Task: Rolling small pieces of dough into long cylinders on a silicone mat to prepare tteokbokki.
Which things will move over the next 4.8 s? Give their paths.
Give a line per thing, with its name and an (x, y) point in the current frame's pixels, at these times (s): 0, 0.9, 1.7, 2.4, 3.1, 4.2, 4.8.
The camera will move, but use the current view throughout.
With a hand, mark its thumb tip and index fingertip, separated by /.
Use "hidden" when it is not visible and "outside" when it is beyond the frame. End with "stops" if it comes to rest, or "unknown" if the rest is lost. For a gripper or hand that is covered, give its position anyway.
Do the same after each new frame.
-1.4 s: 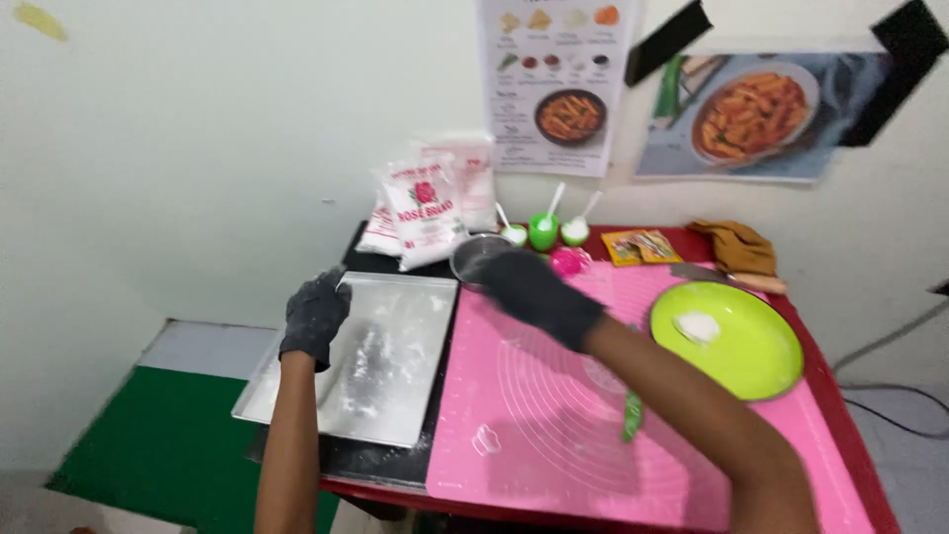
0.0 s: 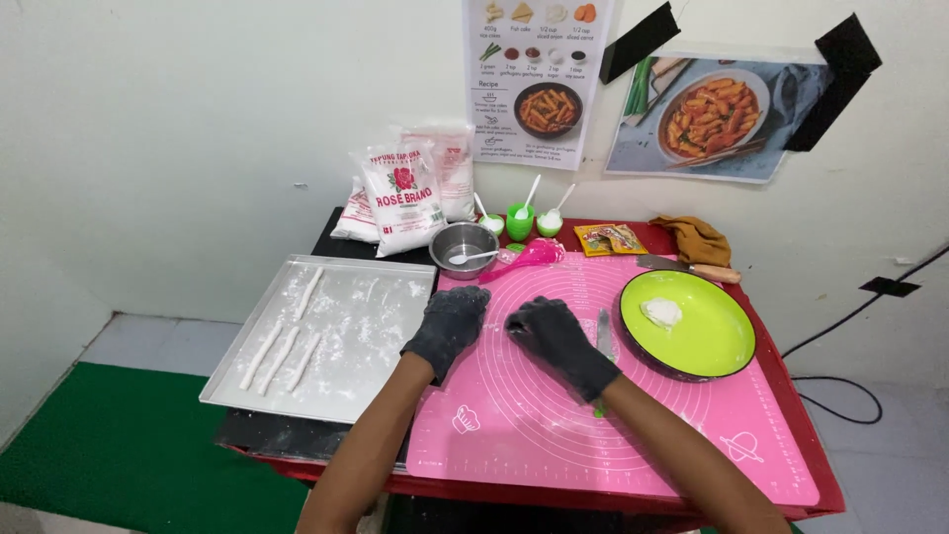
right hand: (513, 334)/(512, 331) (567, 313)/(568, 303) (669, 298)/(670, 292) (680, 328)/(669, 318) (659, 323)/(660, 318) (680, 325)/(677, 312) (662, 312)/(661, 312)

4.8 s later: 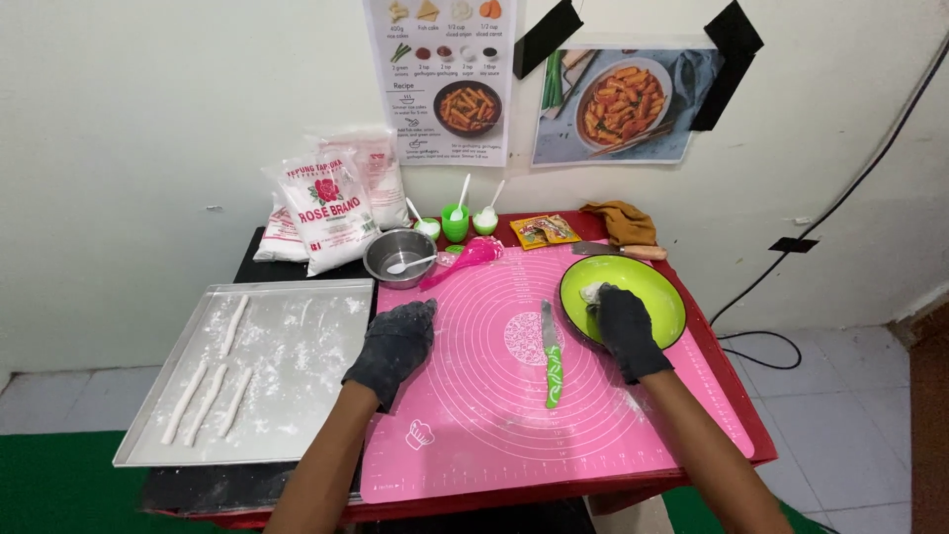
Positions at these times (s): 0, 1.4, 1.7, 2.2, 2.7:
left hand: (432, 325)/(432, 311) (426, 324)/(435, 299) (432, 322)/(439, 298) (547, 347)/(532, 293) (627, 374)/(590, 272)

